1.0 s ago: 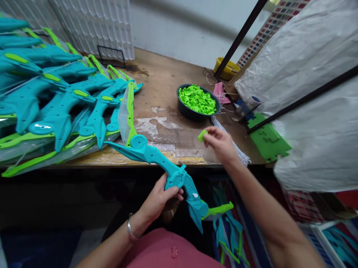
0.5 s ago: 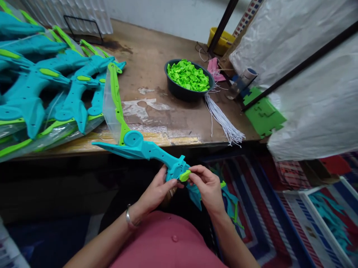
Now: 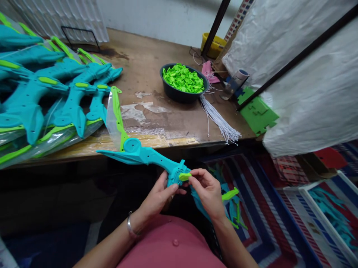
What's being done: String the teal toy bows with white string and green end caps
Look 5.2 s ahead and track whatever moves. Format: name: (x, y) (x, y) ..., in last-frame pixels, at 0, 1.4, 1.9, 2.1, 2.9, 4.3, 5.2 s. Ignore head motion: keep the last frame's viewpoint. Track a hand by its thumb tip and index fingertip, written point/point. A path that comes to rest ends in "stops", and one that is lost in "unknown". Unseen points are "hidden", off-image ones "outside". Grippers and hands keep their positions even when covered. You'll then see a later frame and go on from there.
teal toy bow with green limbs: (178, 173) (180, 174) (181, 177) (181, 176) (177, 188) (162, 160) (172, 175)
small green plastic cap: (185, 176) (186, 178) (185, 182) (183, 183) (176, 194) hidden hidden
right hand: (189, 177)/(189, 176) (184, 184)/(184, 169) (182, 187)/(183, 176) (181, 190)/(181, 177) (176, 193)/(176, 184) (185, 81)/(186, 85) (181, 173)/(177, 172)

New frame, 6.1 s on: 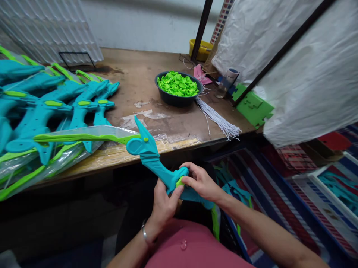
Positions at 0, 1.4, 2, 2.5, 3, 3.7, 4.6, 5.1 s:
teal toy bow with green limbs: (177, 180) (181, 183) (179, 190) (180, 191) (189, 212) (153, 196) (189, 205) (187, 209)
small green plastic cap: hidden hidden hidden hidden hidden (154, 191) (192, 200) (188, 211)
small green plastic cap: (180, 182) (183, 185) (179, 194) (178, 196) (187, 217) hidden hidden hidden
white string: (208, 124) (207, 124) (186, 143) (185, 155) (192, 166) (261, 193) (208, 190) (255, 170)
left hand: (182, 184)/(177, 178) (176, 179)/(179, 175) (175, 175)/(177, 173) (177, 183)/(177, 180) (186, 202)/(184, 202) (143, 181)/(139, 170) (189, 201)/(180, 205) (172, 200)/(167, 200)
right hand: (182, 179)/(180, 171) (207, 132)/(209, 134) (189, 175)/(192, 181) (189, 184)/(188, 183) (194, 124)/(193, 126) (295, 162)/(293, 161) (192, 209)/(187, 215) (258, 194)/(254, 197)

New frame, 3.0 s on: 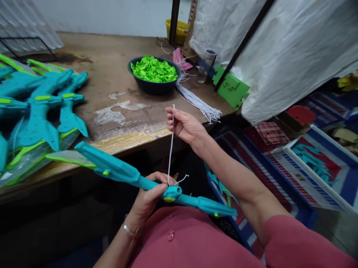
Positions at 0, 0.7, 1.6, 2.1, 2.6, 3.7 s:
teal toy bow with green limbs: (171, 194) (125, 184) (167, 187) (164, 190) (156, 196) (159, 194)
small green plastic cap: hidden (126, 179) (170, 182) (166, 192) (157, 198) (160, 195)
white string: (171, 151) (237, 164) (191, 165) (232, 144) (207, 165) (206, 165)
left hand: (167, 185)/(166, 185) (110, 170)/(105, 159) (167, 183)/(159, 188) (146, 185)/(143, 186) (141, 192)/(136, 189) (144, 183)/(139, 188)
right hand: (169, 109)/(168, 111) (264, 133)/(263, 132) (172, 191)/(168, 197) (236, 168)/(233, 171) (207, 168)/(204, 171) (206, 168)/(203, 170)

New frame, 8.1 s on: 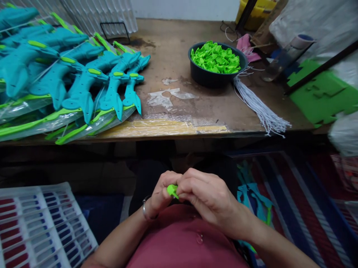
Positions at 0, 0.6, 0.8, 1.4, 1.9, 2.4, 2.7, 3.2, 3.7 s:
teal toy bow with green limbs: (173, 199) (194, 214) (200, 219) (201, 220) (204, 223) (203, 220) (203, 217) (199, 218) (202, 217)
white string: hidden (256, 207) (245, 205) (250, 208) (252, 216) (197, 186) (198, 183) (244, 208) (199, 186)
left hand: (174, 187)/(179, 200) (178, 170)/(189, 182) (186, 162)/(189, 160) (190, 166)/(190, 173) (192, 176)/(193, 182) (193, 173)/(192, 182) (193, 169)/(192, 178) (191, 172)/(189, 181) (188, 171)/(188, 180)
right hand: (184, 191)/(179, 201) (189, 176)/(181, 178) (203, 166)/(198, 173) (192, 175)/(195, 180) (186, 180)/(200, 179) (198, 177)/(193, 182) (196, 171)/(196, 176) (197, 174)/(195, 181) (199, 173)/(197, 178)

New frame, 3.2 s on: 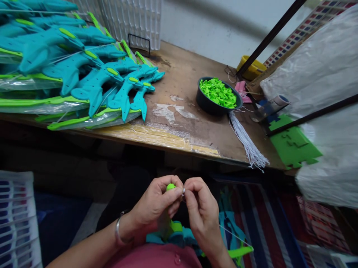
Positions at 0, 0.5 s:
white string: (228, 232) (190, 203)

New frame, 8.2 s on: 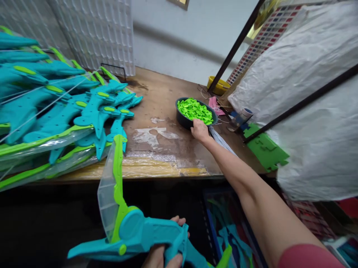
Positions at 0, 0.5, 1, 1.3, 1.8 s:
teal toy bow with green limbs: (177, 240) (179, 236) (181, 252) (181, 251) (179, 242)
dark bowl of green caps: (196, 114) (201, 132) stops
small green plastic cap: hidden hidden hidden (194, 131) (193, 217)
left hand: (180, 255)/(178, 218) (183, 247)/(179, 208) outside/(186, 225) outside/(186, 222) (184, 256)/(183, 219)
right hand: (192, 127)/(190, 122) (199, 146)/(200, 148) (192, 136)/(190, 134) (194, 135)/(192, 131) (195, 213)/(192, 205)

